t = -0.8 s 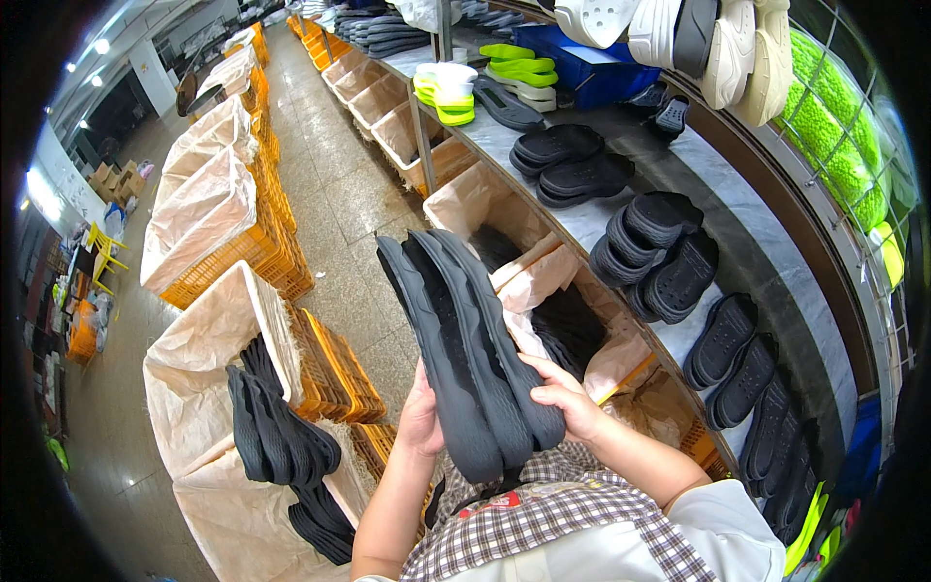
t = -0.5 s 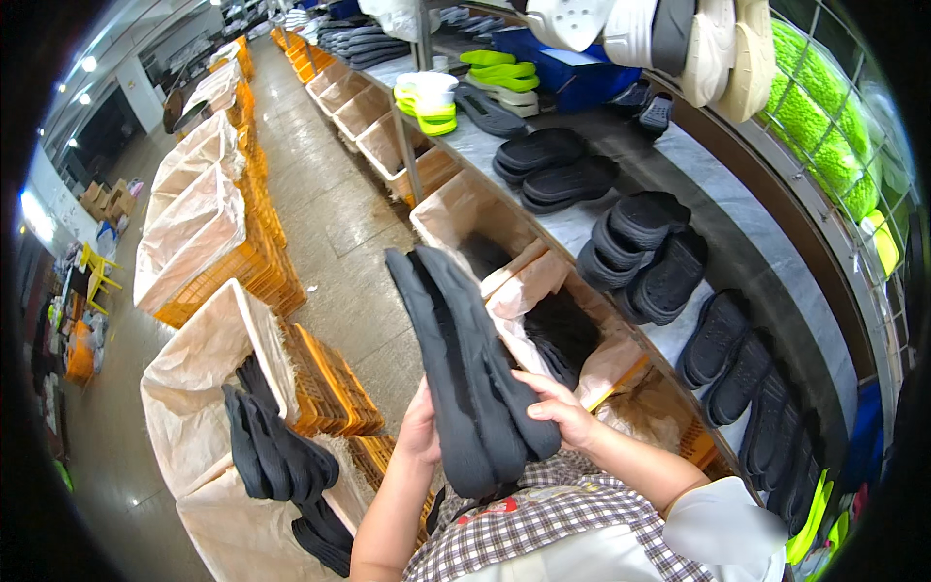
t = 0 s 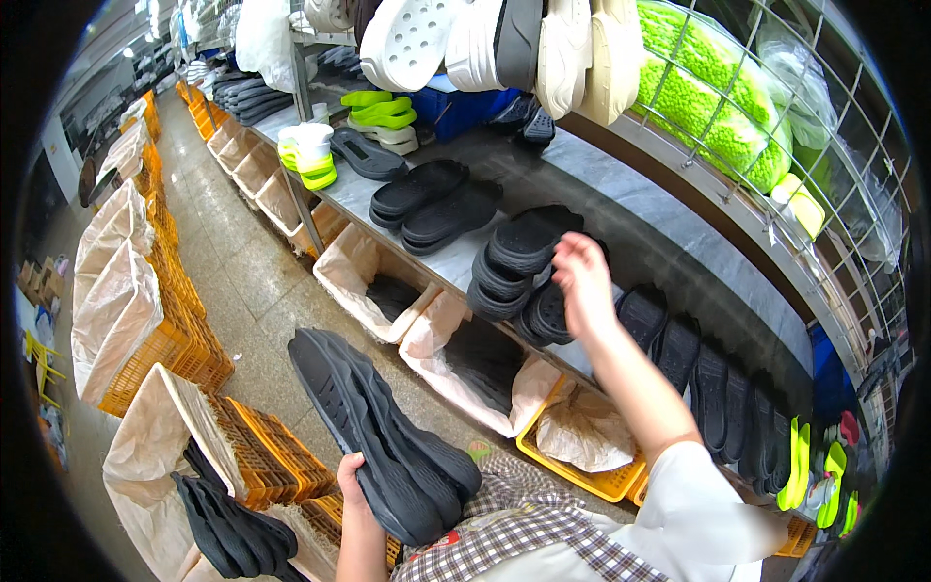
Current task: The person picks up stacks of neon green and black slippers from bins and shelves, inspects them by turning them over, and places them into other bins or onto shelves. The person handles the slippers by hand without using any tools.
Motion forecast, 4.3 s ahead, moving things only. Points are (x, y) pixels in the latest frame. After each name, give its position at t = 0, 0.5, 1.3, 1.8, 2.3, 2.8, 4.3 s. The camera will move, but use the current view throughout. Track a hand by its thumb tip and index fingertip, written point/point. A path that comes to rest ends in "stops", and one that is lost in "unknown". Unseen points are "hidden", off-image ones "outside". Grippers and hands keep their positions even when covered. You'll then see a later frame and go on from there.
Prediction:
stack of black slipper soles: (386, 434) (379, 437) (424, 365) (416, 367) (367, 448) (363, 485) outside
stack of black slipper soles: (521, 255) (521, 267) (522, 264) (515, 282) (417, 416) (397, 444) outside
fanned stack of black slipper soles: (233, 530) (233, 530) (233, 530) (233, 530) (233, 530) (233, 530) (260, 506)
left hand: (358, 458)/(383, 431) (362, 460)/(377, 442) (426, 384)/(384, 370) (418, 387)/(370, 368) (376, 436)/(335, 419) (332, 490)/(303, 477) outside
right hand: (552, 267)/(561, 243) (564, 214)/(575, 217) (564, 209)/(565, 201) (546, 189)/(537, 172) (362, 345)/(347, 327) (359, 418)/(345, 421) (188, 489)/(192, 476)

